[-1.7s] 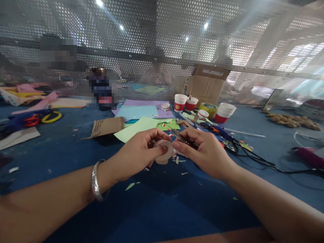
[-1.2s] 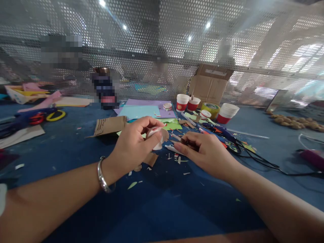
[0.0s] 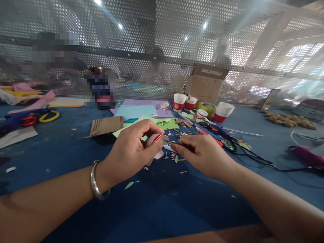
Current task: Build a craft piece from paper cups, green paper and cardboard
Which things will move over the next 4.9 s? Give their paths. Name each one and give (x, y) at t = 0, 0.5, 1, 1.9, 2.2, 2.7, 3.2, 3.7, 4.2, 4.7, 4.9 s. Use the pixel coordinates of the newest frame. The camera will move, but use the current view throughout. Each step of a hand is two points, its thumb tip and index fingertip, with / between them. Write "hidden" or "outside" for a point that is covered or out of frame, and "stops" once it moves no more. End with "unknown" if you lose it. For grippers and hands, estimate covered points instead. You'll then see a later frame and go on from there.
red and white paper cup-base craft piece: (155, 143) (155, 146) (157, 143) (156, 145) (155, 145) (156, 146) (162, 139) (166, 138) stops
dark-handled thread snips: (180, 145) (179, 147) (180, 144) (180, 145) (181, 145) (182, 144) (184, 139) (186, 140) stops
left hand: (165, 139)/(162, 137) (166, 139)/(162, 137) (166, 141)/(163, 139) (166, 143)/(163, 141) (166, 141)/(163, 137) (166, 143)/(165, 139) (165, 133)/(156, 132) (167, 138)/(153, 139) (163, 143)/(157, 147) (167, 140)/(154, 139) (168, 140)/(154, 137)
right hand: (173, 146)/(188, 155) (172, 148)/(187, 156) (172, 146)/(188, 155) (173, 147)/(188, 156) (173, 146)/(190, 155) (174, 148)/(190, 155) (173, 143)/(187, 147) (173, 143)/(184, 148) (174, 145)/(183, 148) (176, 144)/(189, 151) (175, 143)/(189, 152)

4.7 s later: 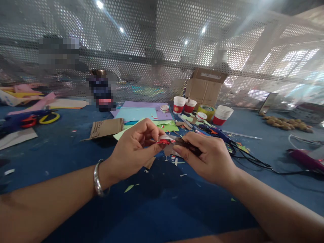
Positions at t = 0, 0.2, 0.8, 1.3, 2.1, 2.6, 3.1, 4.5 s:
red and white paper cup-base craft piece: (166, 144) (167, 143) (166, 144) (167, 145) (169, 148) (166, 145) (165, 147) (157, 133)
dark-handled thread snips: (187, 145) (187, 145) (187, 144) (185, 145) hidden hidden hidden (178, 158)
left hand: (168, 143)/(154, 142) (169, 143)/(154, 140) (170, 142)/(155, 136) (170, 145)/(157, 138) (170, 143)/(167, 135) (170, 141)/(169, 134) (171, 142)/(168, 134) (157, 130)/(155, 124)
right hand: (177, 147)/(189, 154) (176, 147)/(189, 155) (176, 146)/(190, 155) (173, 147)/(186, 155) (175, 137)/(180, 148) (177, 136)/(179, 143) (175, 138)/(181, 147) (171, 163)/(182, 164)

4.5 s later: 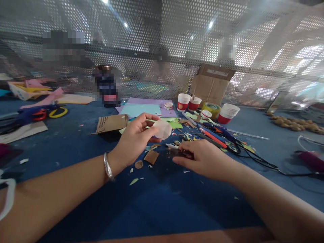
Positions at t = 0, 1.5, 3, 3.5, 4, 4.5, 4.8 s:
red and white paper cup-base craft piece: (161, 130) (176, 144) (171, 141) (171, 145) (175, 148) (178, 144) (180, 139)
dark-handled thread snips: (183, 154) (183, 171) stops
left hand: (162, 126)/(160, 120) (177, 139)/(178, 133) (173, 131)/(179, 135) (173, 138)/(177, 135) (178, 143)/(176, 136) (178, 133)/(172, 138) (181, 147)/(176, 133)
right hand: (175, 159)/(186, 161) (185, 140)/(186, 146) (190, 133)/(188, 137) (182, 153)/(180, 143) (175, 162)/(174, 138) (175, 158)/(173, 134) (179, 151)/(178, 130)

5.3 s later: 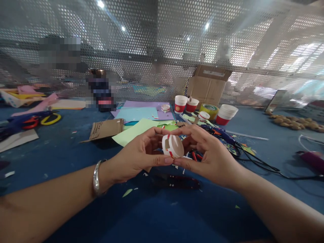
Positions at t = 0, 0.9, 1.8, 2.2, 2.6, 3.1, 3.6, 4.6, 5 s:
left hand: (175, 160)/(172, 137) (175, 153)/(175, 142) (173, 153)/(175, 148) (178, 157)/(182, 142) (175, 156)/(179, 147) (173, 161)/(179, 157) (170, 148)/(177, 152) (170, 139)/(178, 153) (169, 141)/(175, 153)
right hand: (174, 162)/(171, 135) (177, 157)/(173, 137) (174, 158)/(174, 139) (173, 157)/(174, 138) (173, 159)/(173, 139) (172, 159)/(170, 143) stops

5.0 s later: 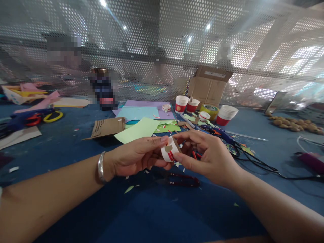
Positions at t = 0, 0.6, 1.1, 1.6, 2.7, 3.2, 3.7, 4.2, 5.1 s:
left hand: (171, 139)/(176, 150) (173, 141)/(177, 149) (175, 152)/(173, 138) (176, 163)/(172, 137) (170, 156)/(173, 136) (174, 161)/(172, 139) (175, 164)/(172, 139) (176, 163)/(174, 139) (174, 153)/(176, 134)
right hand: (174, 157)/(172, 142) (172, 160)/(173, 139) (174, 162)/(172, 136) (181, 158)/(175, 142) (173, 158)/(173, 137) (178, 156)/(171, 144) (179, 157)/(174, 142) (178, 158)/(173, 144) (172, 156)/(173, 133)

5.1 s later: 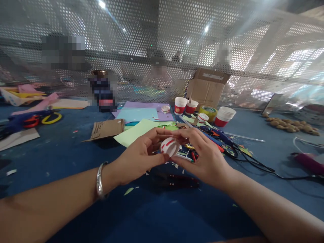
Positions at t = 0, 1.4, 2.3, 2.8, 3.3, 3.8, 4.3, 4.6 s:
red and white paper cup-base craft piece: (170, 147) (164, 145) (157, 135) (155, 131) (157, 133) (163, 141) (166, 155) (167, 157)
dark-handled thread snips: (178, 181) (178, 181) (178, 181) (178, 181) (182, 174) (189, 145) (189, 154) (188, 155)
left hand: (174, 154)/(176, 136) (173, 150)/(171, 147) (165, 135)/(166, 137) (159, 127)/(159, 124) (164, 139)/(159, 132) (169, 145)/(166, 141) (175, 156)/(174, 153) (174, 158)/(174, 152)
right hand: (172, 158)/(172, 135) (180, 148)/(176, 141) (181, 148)/(178, 149) (176, 161)/(178, 163) (184, 176)/(181, 178) (178, 150)/(183, 152) (182, 157)/(180, 154) (183, 158)/(181, 159)

